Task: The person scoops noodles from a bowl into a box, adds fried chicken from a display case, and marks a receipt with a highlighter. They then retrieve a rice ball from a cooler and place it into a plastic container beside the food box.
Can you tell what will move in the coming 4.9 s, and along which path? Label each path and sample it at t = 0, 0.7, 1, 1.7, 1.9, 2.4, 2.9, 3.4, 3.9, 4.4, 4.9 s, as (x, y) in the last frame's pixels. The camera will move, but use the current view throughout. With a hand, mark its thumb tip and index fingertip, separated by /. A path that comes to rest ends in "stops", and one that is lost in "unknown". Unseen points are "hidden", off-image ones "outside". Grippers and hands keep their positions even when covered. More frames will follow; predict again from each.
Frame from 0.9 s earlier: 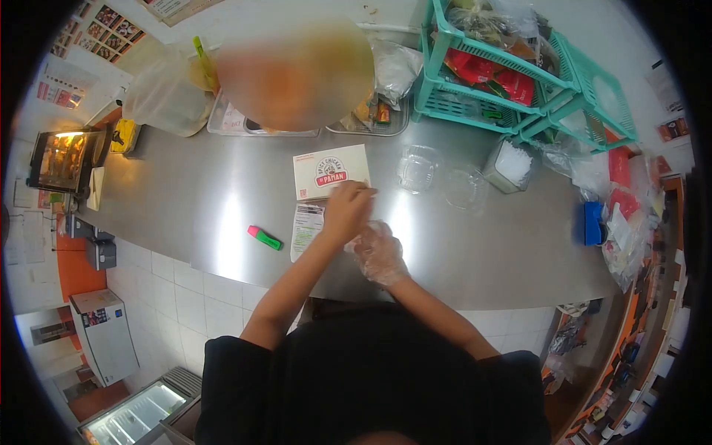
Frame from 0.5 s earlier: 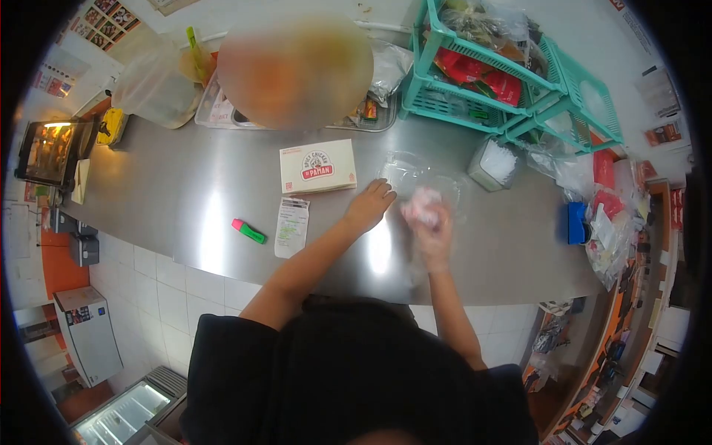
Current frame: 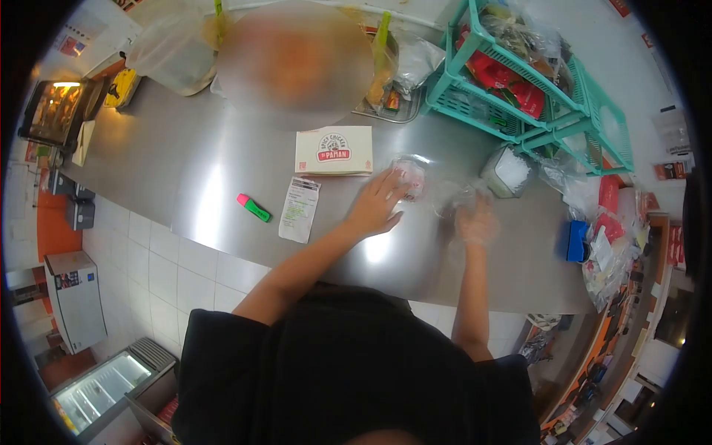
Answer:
paper-wrapped rice ball: (408, 179) (393, 228) (382, 269) (380, 262) (381, 250) (367, 267) (390, 212) (360, 176) (358, 193) (339, 154) (480, 234)
clear plastic clamshell container: (419, 184) (395, 231) (380, 270) (376, 261) (378, 246) (366, 265) (388, 211) (360, 174) (358, 191) (334, 149) (486, 239)
white printed chicken takeaway box: (334, 150) (334, 150) (334, 150) (334, 150) (334, 150) (334, 150) (334, 150) (334, 150) (334, 150) (339, 154) (476, 229)
paper receipt: (299, 209) (299, 209) (299, 209) (299, 209) (299, 209) (299, 209) (299, 209) (302, 209) (307, 202) (319, 186) (455, 257)
left hand: (400, 213)/(406, 190) (389, 230)/(385, 226) (378, 241)/(374, 237) (377, 234)/(375, 236) (376, 222)/(369, 211) (367, 238)/(362, 228) (288, 202)/(284, 187) (297, 218)/(292, 195) (304, 202)/(300, 174) (312, 170)/(306, 130) (464, 230)/(455, 200)
right hand: (461, 208)/(475, 190) (429, 246)/(436, 229) (410, 254)/(412, 248) (406, 258)/(405, 254) (408, 241)/(407, 237) (396, 259)/(392, 257) (403, 232)/(404, 228) (400, 207)/(397, 201) (399, 226)/(398, 218) (364, 176)/(360, 176) (488, 249)/(483, 247)

